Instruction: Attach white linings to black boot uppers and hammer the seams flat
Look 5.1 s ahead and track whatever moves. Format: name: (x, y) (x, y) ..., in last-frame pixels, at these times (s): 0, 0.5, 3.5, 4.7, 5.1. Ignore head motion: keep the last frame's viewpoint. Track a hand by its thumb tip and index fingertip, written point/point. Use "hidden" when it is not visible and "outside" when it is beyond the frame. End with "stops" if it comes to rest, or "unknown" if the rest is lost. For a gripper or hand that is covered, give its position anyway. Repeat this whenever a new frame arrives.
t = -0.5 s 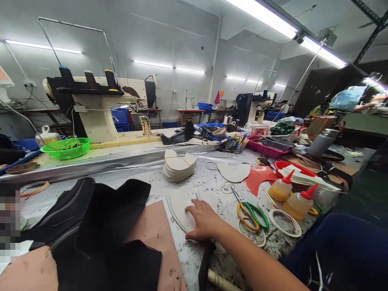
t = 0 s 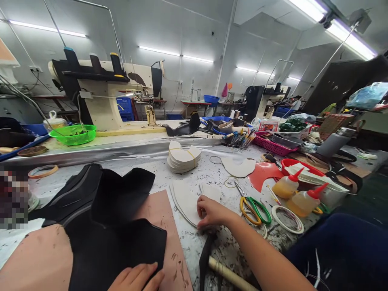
black boot upper: hidden (115, 246) (119, 235) (110, 231) (114, 221)
white U-shaped lining: (190, 202) (192, 205) outside outside outside
right hand: (200, 230)/(201, 218) (199, 200)/(196, 203) outside (158, 244)/(154, 232) (159, 244)/(154, 231)

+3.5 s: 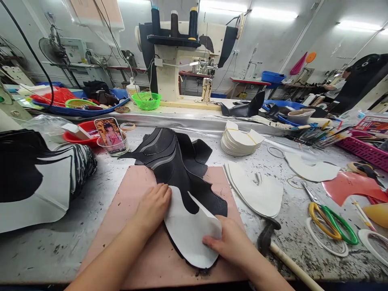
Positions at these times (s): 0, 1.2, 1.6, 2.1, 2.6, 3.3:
black boot upper: (185, 182) (183, 176) (184, 170) (184, 170) (188, 173) (184, 172)
white U-shaped lining: (189, 233) (200, 221) (197, 219) (200, 222) (204, 226) (200, 232)
left hand: (166, 197)/(170, 191) (215, 225)/(211, 208) (209, 216)/(208, 195) (215, 239)/(213, 206) (185, 216)/(180, 189) (188, 218)/(182, 193)
right hand: (207, 238)/(208, 235) (219, 201)/(215, 191) (219, 201)/(214, 190) (206, 225)/(209, 195) (205, 232)/(198, 214) (212, 199)/(206, 195)

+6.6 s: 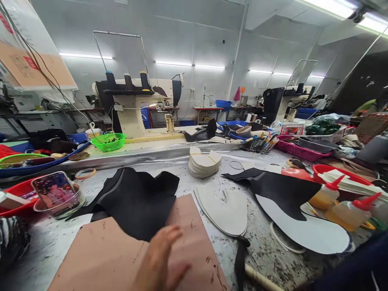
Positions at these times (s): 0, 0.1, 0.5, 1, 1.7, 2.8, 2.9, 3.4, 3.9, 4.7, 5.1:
hammer with wooden handle: (253, 273) (253, 273) (269, 276) (274, 289) stops
black boot upper: (142, 202) (142, 198) (140, 212) (137, 230) (134, 229) stops
white U-shaped lining: (226, 210) (226, 210) (226, 210) (222, 208) (244, 172) outside outside outside outside stops
left hand: (180, 256)/(179, 233) (169, 238)/(169, 218) unknown

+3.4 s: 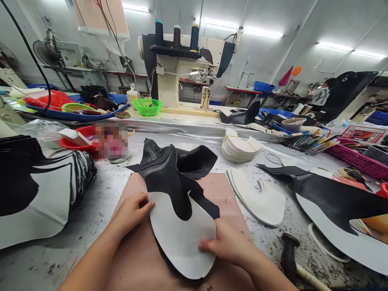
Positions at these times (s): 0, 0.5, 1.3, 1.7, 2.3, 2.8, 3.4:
white U-shaped lining: (182, 240) (183, 243) (183, 242) (184, 242) (187, 243) (186, 239) (188, 233)
left hand: (156, 202)/(147, 209) (156, 204)/(150, 209) (155, 199)/(150, 206) (155, 200)/(150, 207) (175, 241)/(178, 212) outside/(200, 260) (200, 288)/(203, 256)
right hand: (201, 248)/(201, 238) (203, 249)/(201, 243) (204, 250)/(204, 242) (203, 249)/(201, 241) (202, 249)/(200, 242) (202, 246)/(203, 244) (210, 218)/(208, 213)

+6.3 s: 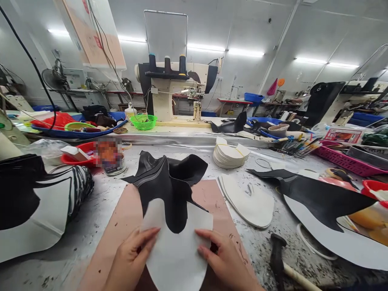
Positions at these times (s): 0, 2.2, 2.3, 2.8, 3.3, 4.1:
white U-shaped lining: (177, 251) (175, 235) (174, 234) (175, 238) (172, 249) (176, 246)
right hand: (201, 246)/(193, 231) (206, 211)/(203, 202) (207, 211)/(203, 202) (197, 238)/(191, 213) (171, 287)/(169, 240) (151, 278)/(151, 246)

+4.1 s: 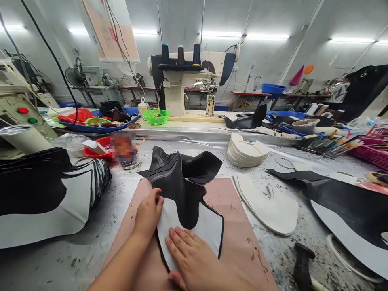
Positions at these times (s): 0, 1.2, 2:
left hand: (161, 198)/(162, 191) (180, 252)/(184, 219) (201, 237)/(201, 224)
right hand: (165, 271)/(165, 240) (206, 212)/(197, 204) (207, 215)/(200, 213)

